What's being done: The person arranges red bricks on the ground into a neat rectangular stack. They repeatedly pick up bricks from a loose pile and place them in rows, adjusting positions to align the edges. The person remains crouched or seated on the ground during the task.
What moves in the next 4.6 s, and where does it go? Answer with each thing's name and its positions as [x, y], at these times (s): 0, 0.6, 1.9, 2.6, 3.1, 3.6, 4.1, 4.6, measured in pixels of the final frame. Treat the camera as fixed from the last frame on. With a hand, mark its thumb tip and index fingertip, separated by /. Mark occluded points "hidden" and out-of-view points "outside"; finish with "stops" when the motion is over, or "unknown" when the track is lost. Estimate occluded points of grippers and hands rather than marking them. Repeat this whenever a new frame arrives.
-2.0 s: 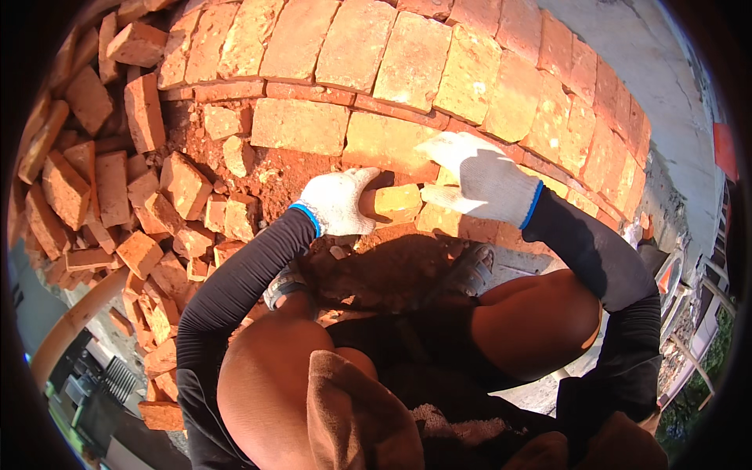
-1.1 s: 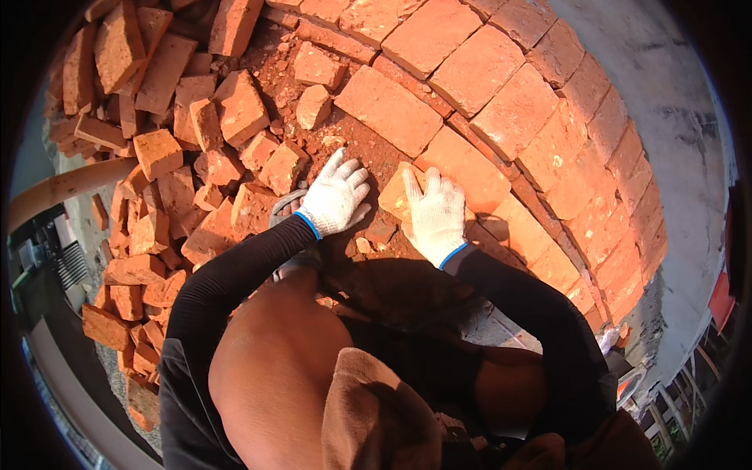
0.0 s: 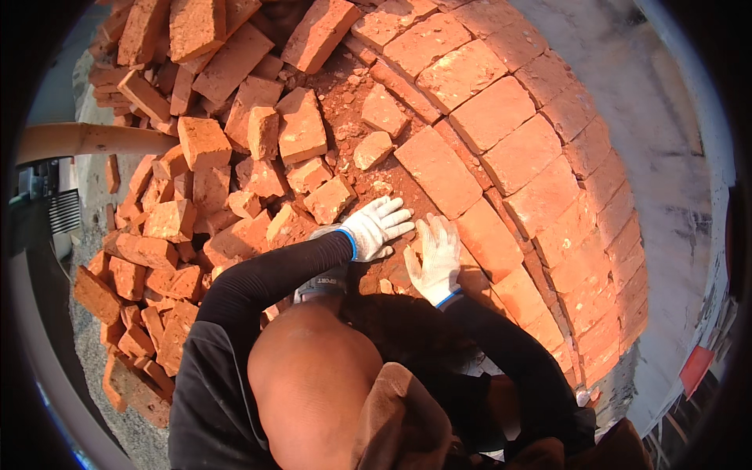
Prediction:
small brick chunk: [372, 149] [372, 149] [345, 124] hidden hidden hidden hidden hidden
red brick: [318, 33] [318, 33] [318, 33] [330, 28] [388, 190] [404, 208] [402, 200] [402, 200]
red brick: hidden hidden hidden [446, 40] [446, 40] [510, 42] [466, 94] [419, 120]
left hand: [389, 245]/[409, 221] [356, 184]/[347, 141] [224, 144]/[183, 131] [343, 44]/[309, 15] [366, 200]/[407, 156] [401, 225]/[438, 198] [364, 154]/[376, 127] [307, 126]/[305, 102]
right hand: [405, 251]/[419, 218] [334, 199]/[352, 175] [324, 153]/[359, 125] [369, 227]/[385, 210] [493, 187]/[510, 184] [515, 78]/[513, 73] [454, 95]/[472, 91] [409, 115]/[432, 109]

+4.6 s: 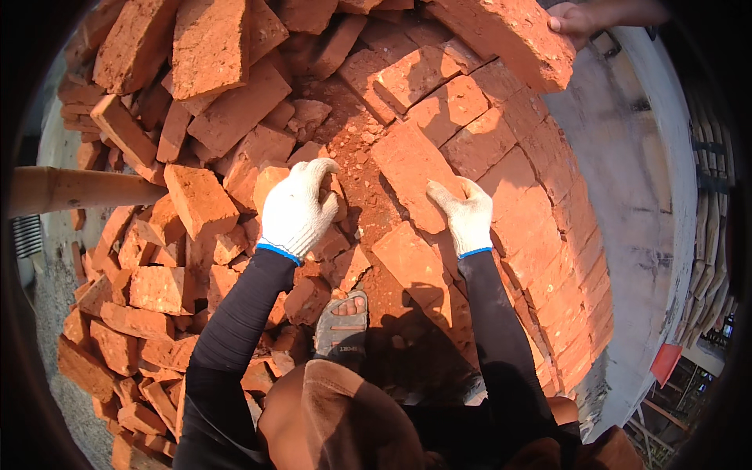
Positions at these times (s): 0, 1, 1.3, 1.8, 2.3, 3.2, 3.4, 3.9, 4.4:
red brick: [417, 174] [389, 171] [399, 184] [383, 178] [375, 176] hidden hidden hidden hidden
red brick with pale flecks: [508, 35] [508, 35] [508, 87] [644, 285] [638, 446] [538, 401] [540, 400] [543, 400] [562, 402]
red brick: hidden hidden hidden outside outside outside outside [501, 94] [508, 186]
left hand: [332, 196]/[332, 169] [372, 151]/[361, 134] [377, 209]/[403, 152] [380, 208]/[400, 152] [374, 205]/[396, 150] [512, 229]/[495, 203] [523, 251]/[508, 228] [516, 275]/[501, 257] [518, 294]/[505, 279]
right hand: [431, 187]/[447, 177] [397, 173]/[441, 152] [550, 111]/[518, 96] [587, 231]/[580, 241] [644, 449]/[643, 448] [537, 399]/[542, 406] [529, 400]/[539, 408] [533, 400]/[546, 405] [551, 389]/[557, 400]

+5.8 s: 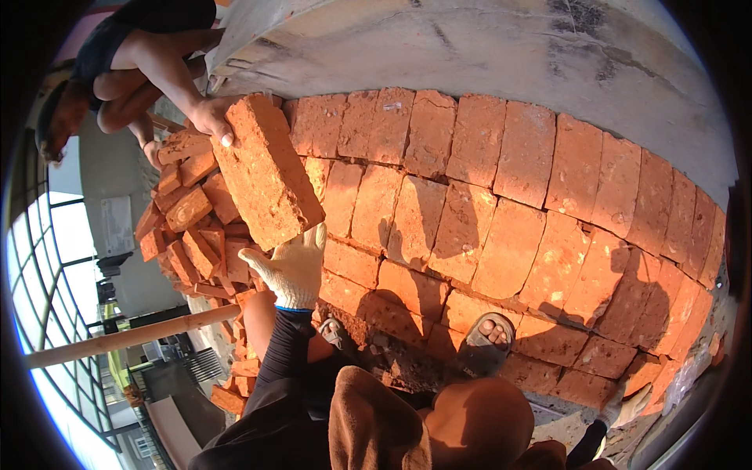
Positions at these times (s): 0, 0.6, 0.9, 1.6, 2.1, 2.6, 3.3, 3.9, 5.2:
red brick: [268, 172] [318, 210] [515, 269] [611, 361] [621, 363] [617, 376] stops
red brick: hidden hidden hidden [237, 157] [256, 175] [501, 346] [599, 362] [586, 369] [591, 371]
red brick: hidden hidden hidden hidden hidden hidden [254, 184] [253, 211] [552, 357]
left hand: [241, 250]/[283, 215] [294, 228]/[303, 217] [483, 297]/[487, 256] [299, 202]/[315, 189] [368, 239]/[378, 229] [477, 292]/[485, 289] [413, 231]/[439, 235] [235, 215]/[252, 204] [271, 314]/[306, 317]
right hand: [633, 385]/[652, 390] [630, 391]/[611, 407] [553, 353]/[593, 339] [589, 368]/[624, 374] [605, 357]/[633, 365] [506, 347]/[525, 316] [565, 365]/[611, 374] [590, 355]/[609, 352] [526, 354]/[573, 366]

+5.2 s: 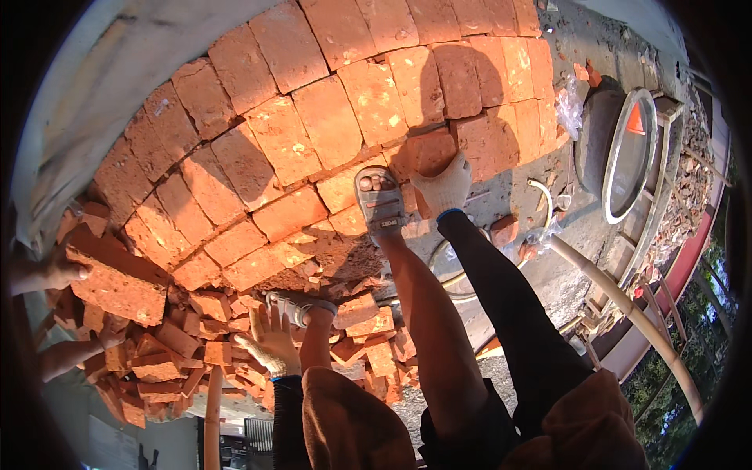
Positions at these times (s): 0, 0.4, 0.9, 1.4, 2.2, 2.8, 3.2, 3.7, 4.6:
red brick: [432, 159] [439, 145] [441, 154] stops
red brick: [115, 277] [115, 277] [181, 344] [362, 247] [381, 211] [402, 167] stops
red brick with pale swirl: hidden hidden [92, 370] [92, 370] [138, 335] [277, 333] [365, 219] [354, 202] [341, 233]
red brick: hidden hidden hidden hidden hidden [116, 423] [116, 423] [116, 423] [216, 366]
left hand: [234, 335]/[252, 309] [179, 348]/[187, 322] [179, 336]/[189, 317] [315, 310]/[320, 285] [197, 348]/[128, 335] [284, 314]/[291, 294] [363, 218]/[361, 207] [361, 199]/[342, 207] [230, 369]/[232, 337]
right hand: [411, 173]/[456, 152] [422, 151]/[463, 132] [233, 377]/[228, 280] [354, 259]/[391, 219] [361, 228]/[358, 202] [398, 188]/[395, 186] [409, 208]/[405, 202] [404, 238]/[403, 237] [249, 367]/[246, 334]

